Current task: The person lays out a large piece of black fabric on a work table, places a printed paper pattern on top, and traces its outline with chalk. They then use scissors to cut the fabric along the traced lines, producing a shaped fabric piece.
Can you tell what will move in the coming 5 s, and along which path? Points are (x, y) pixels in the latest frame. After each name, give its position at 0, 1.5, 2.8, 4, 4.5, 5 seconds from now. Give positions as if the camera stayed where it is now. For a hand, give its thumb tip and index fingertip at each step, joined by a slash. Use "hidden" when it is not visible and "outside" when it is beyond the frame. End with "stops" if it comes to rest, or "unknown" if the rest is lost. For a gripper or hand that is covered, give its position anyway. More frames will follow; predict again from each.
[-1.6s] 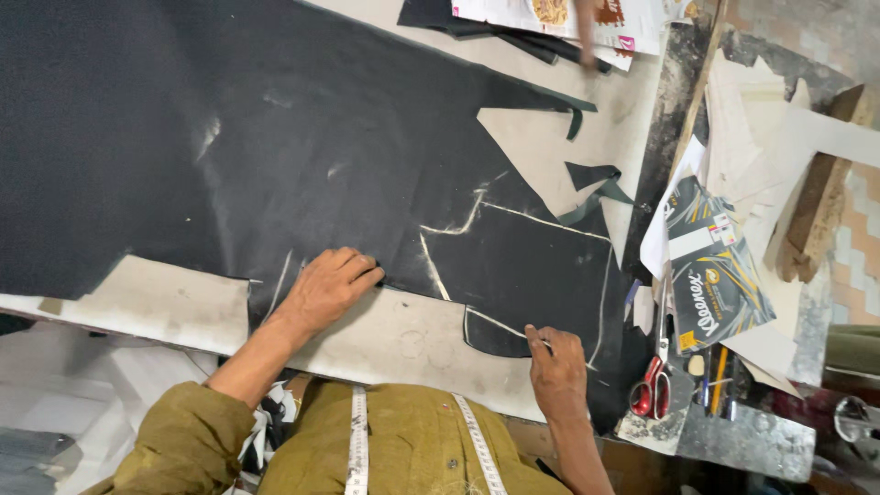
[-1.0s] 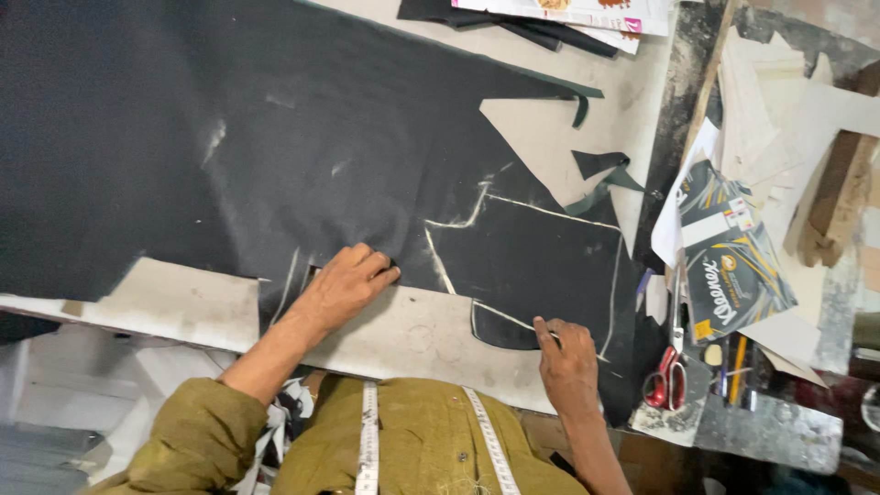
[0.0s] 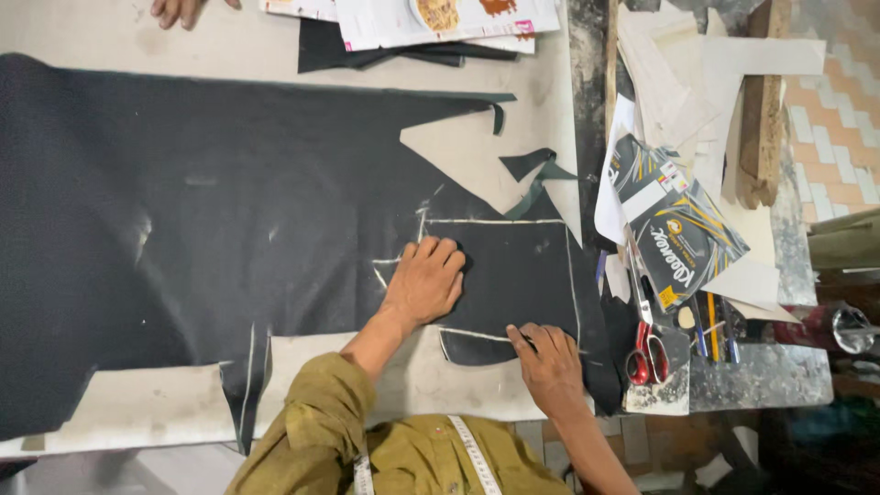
pinkish gridded paper pattern: (663, 89) (663, 89) (663, 89) (699, 124) (731, 178) (453, 289)
left hand: (460, 284)/(462, 263) (468, 283)/(463, 234) (468, 291)/(457, 246) (468, 296)/(456, 250) (454, 305)/(434, 260) (407, 307)/(393, 267)
right hand: (528, 352)/(515, 331) (500, 304)/(524, 265) (709, 283)/(773, 280) (703, 114)/(722, 93) (688, 224)/(701, 203) (565, 303)/(575, 292)

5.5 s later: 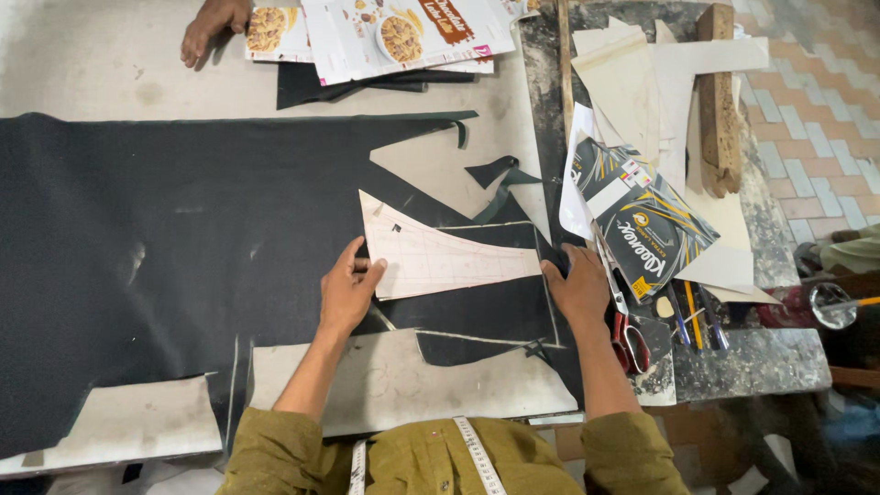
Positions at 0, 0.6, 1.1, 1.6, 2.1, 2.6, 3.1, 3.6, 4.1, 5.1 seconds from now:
pinkish gridded paper pattern: (429, 256) (425, 255) (427, 258) (429, 249) (423, 251) (427, 250) (425, 245) (442, 244) (447, 250) (474, 140)
cream curved paper pattern: (619, 85) (619, 85) (619, 85) (619, 85) (619, 85) (619, 85) (619, 85) (619, 85) (619, 85) (524, 266)
left hand: (381, 270)/(359, 239) (386, 272)/(367, 250) (386, 273)/(363, 244) (384, 267)/(368, 240) (385, 269)/(373, 238) (388, 264)/(378, 233) (393, 263)/(379, 234) (412, 265)/(396, 231) (425, 239)/(396, 215) (437, 281)/(440, 272)
right hand: (545, 264)/(564, 251) (540, 268)/(539, 261) (539, 267)/(546, 250) (511, 271)/(516, 258) (451, 230)/(461, 207) (451, 219)/(443, 210) (477, 260)/(486, 232) (516, 263)/(529, 239) (635, 160)/(672, 152) (542, 295)/(549, 284)

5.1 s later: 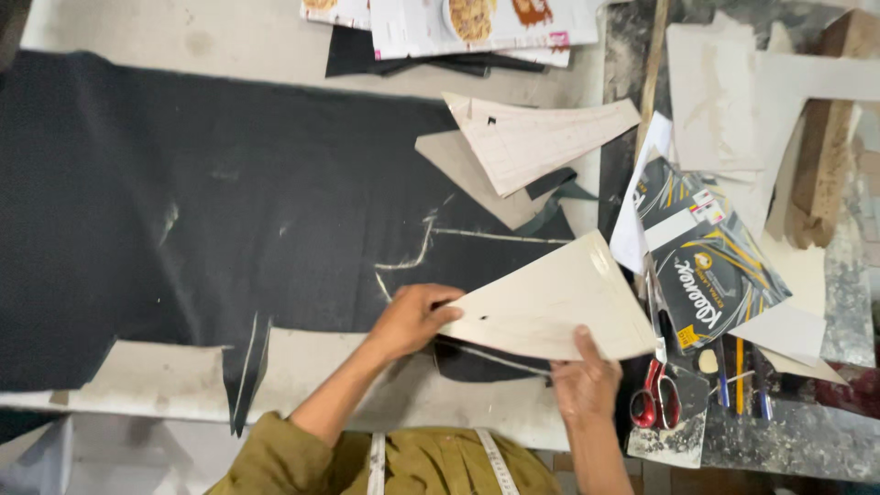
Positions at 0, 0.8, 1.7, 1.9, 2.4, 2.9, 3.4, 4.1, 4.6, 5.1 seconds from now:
cream curved paper pattern: (557, 305) (503, 305) stops
cream tailor's chalk: (708, 360) (708, 360) (708, 360) (708, 360) (708, 360) (714, 365) (721, 370) (576, 283) (573, 293) (573, 364)
left hand: (461, 309)/(465, 297) (431, 299)/(427, 263) (512, 345)/(518, 298) (513, 343)/(519, 297) (511, 344)/(519, 295) (511, 339)/(519, 293) (514, 344)/(522, 297) (511, 351)/(523, 297) (516, 356)/(526, 296) (517, 355)/(525, 297)
right hand: (571, 336)/(580, 323) (567, 353)/(585, 343) (601, 340)/(610, 325) (600, 336)/(606, 320) (556, 353)/(567, 334) (686, 366)/(689, 357) (714, 372)/(729, 363) (572, 286)/(586, 273) (568, 302)/(577, 289) (570, 368)/(578, 346)

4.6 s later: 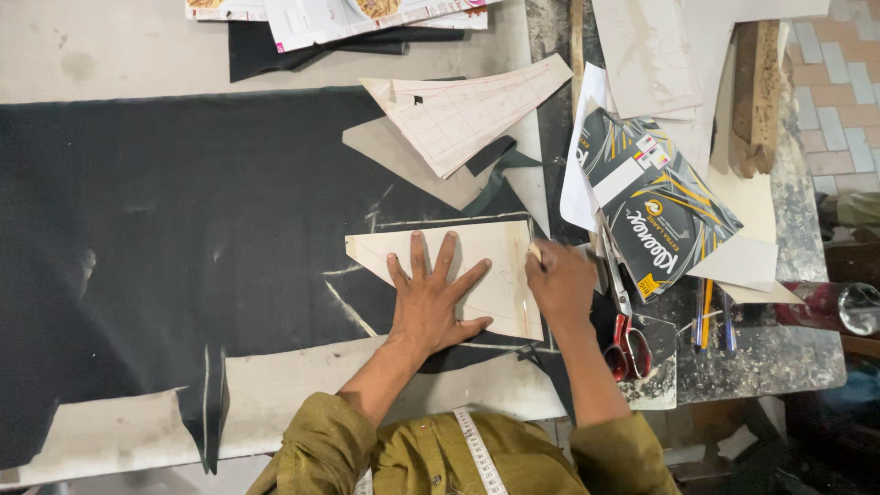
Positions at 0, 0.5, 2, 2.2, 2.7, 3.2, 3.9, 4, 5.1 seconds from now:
cream curved paper pattern: (465, 275) (469, 276) (463, 274) (463, 273) (465, 274) (459, 266) (463, 252) (451, 261) (456, 259)
cream tailor's chalk: (535, 253) (544, 324) (536, 323) (536, 320) (550, 318) (478, 235) hidden hidden (511, 274)
left hand: (486, 325)/(487, 263) (487, 324)/(487, 264) (482, 322)/(481, 261) (482, 320)/(481, 261) (483, 319)/(483, 261) (483, 317)/(474, 256) (477, 312)/(466, 254) (476, 313)/(470, 253) (478, 318)/(473, 257)
right hand: (531, 262)/(537, 248) (540, 327)/(546, 305) (529, 327)/(536, 305) (529, 326)/(536, 305) (546, 320)/(555, 301) (480, 246)/(478, 225) (392, 225)/(382, 216) (460, 219)/(448, 211) (512, 278)/(514, 269)

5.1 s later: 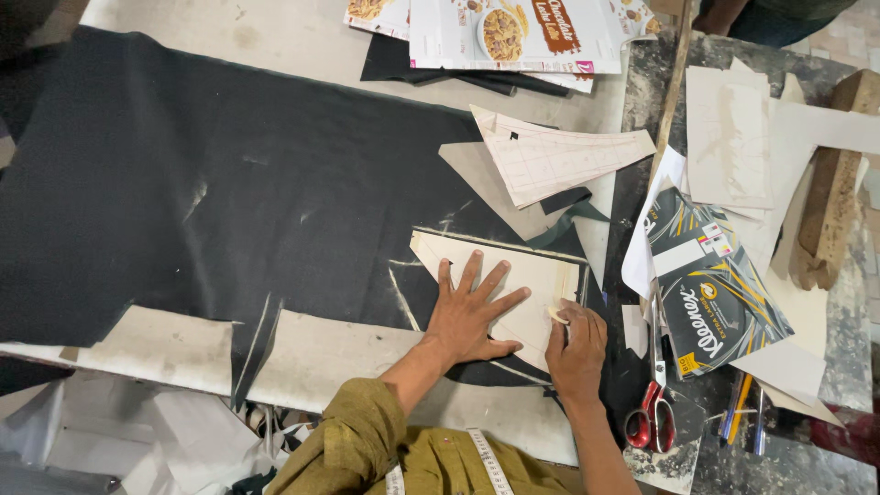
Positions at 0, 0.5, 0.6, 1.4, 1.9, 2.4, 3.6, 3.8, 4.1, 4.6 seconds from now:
cream curved paper pattern: (509, 289) (513, 288) (511, 284) (520, 297) (522, 309) (524, 334) (531, 333) (569, 328) (753, 312) (757, 287)
cream tailor's chalk: (558, 316) (561, 301) (534, 279) (464, 268) (470, 362) hidden hidden hidden hidden (746, 428)
red-handled scissors: (655, 382) (655, 382) (655, 382) (655, 382) (655, 382) (655, 382) (655, 382) (655, 382) (655, 382) (675, 416)
left hand: (515, 350)/(526, 291) (522, 351)/(528, 290) (521, 350)/(521, 292) (535, 346)/(538, 289) (495, 301)/(527, 297) (518, 321)/(527, 288) (485, 297)/(549, 304) (495, 286)/(545, 266) (550, 364)/(564, 327) (563, 374)/(575, 330)
right hand: (557, 320)/(562, 312) (552, 306)/(561, 297) (525, 288)/(532, 281) (469, 274)/(474, 262) (472, 368)/(479, 354) (426, 302)/(433, 306) (568, 390)/(575, 409) (619, 384)/(619, 396) (747, 385)/(771, 392) (660, 460)/(679, 468)

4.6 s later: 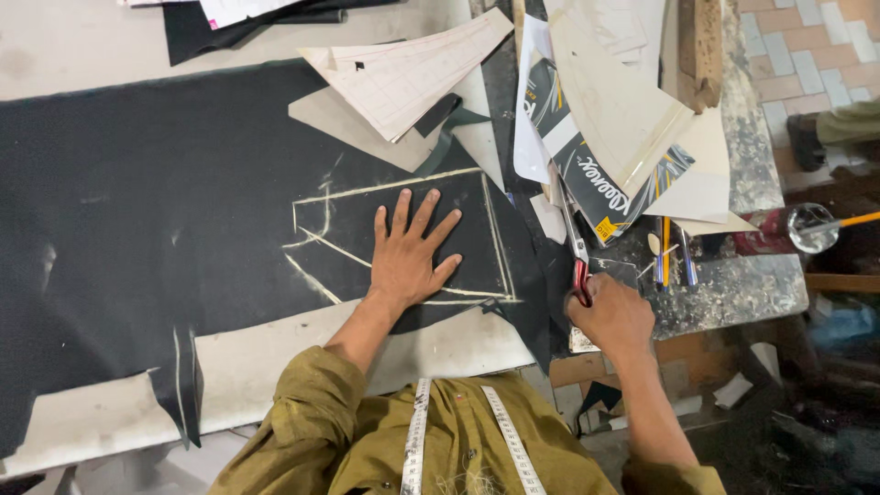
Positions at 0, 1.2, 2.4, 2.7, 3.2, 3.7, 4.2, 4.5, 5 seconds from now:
red-handled scissors: (579, 258) (530, 364) (514, 313) (508, 310) (498, 277) (496, 254) (574, 295) (566, 207) (551, 149)
left hand: (458, 258)/(456, 213) (454, 259)/(453, 213) (450, 252)/(450, 206) (449, 251)/(450, 206) (448, 249)/(448, 203) (449, 249)/(448, 204) (447, 250)/(446, 204) (454, 253)/(453, 205) (443, 241)/(435, 204)
right hand: (573, 302)/(592, 302) (528, 403)/(542, 433) (499, 325)/(514, 354) (489, 317)/(507, 348) (478, 283)/(492, 315) (476, 260)/(493, 294) (552, 317)/(590, 338) (558, 243)/(590, 241) (563, 154)/(599, 144)

